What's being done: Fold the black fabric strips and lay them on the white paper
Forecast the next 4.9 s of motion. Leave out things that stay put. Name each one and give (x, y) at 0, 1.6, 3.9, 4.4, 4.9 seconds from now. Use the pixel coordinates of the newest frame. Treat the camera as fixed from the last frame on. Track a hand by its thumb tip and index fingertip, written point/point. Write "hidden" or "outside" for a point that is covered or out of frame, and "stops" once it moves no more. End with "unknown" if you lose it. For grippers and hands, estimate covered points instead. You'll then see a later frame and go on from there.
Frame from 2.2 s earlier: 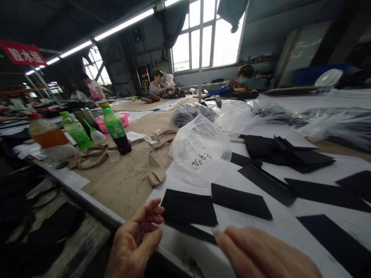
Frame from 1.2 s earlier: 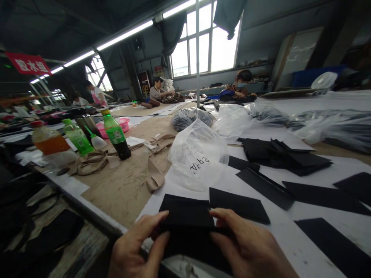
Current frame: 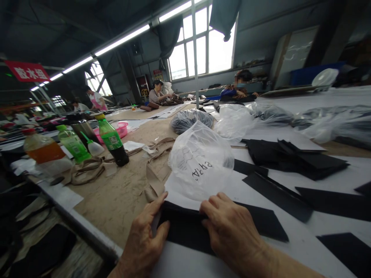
black fabric strip: (185, 227) (185, 227) hidden (253, 255) (253, 255)
black fabric strip: (277, 196) (277, 196) (277, 196) (277, 195) (277, 204)
left hand: (165, 218)/(168, 196) (168, 211)/(173, 205) unknown

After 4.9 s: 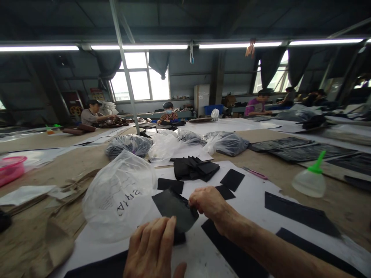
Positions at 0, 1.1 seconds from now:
black fabric strip: (175, 210) (168, 233)
left hand: (176, 251)/(174, 221) (153, 237)/(148, 227)
right hand: (188, 198)/(192, 206) (184, 220)/(181, 224)

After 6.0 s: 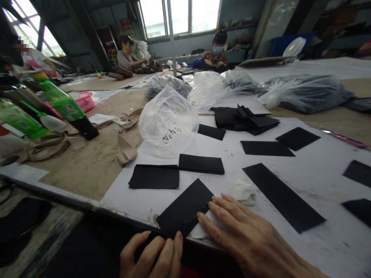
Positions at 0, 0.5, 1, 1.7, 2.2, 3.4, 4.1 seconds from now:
black fabric strip: (184, 208) (187, 210) (210, 236) (198, 219) (205, 217) (189, 217) (187, 224)
small white wiping cloth: (242, 192) (242, 192) (242, 192) (242, 192) (247, 191) (207, 209) (187, 214)
right hand: (231, 234)/(202, 219) (228, 217)/(207, 213) (230, 206)/(232, 221) (217, 208)/(210, 208) (266, 190)/(243, 189) (208, 202)/(206, 218) (200, 211)/(193, 221)

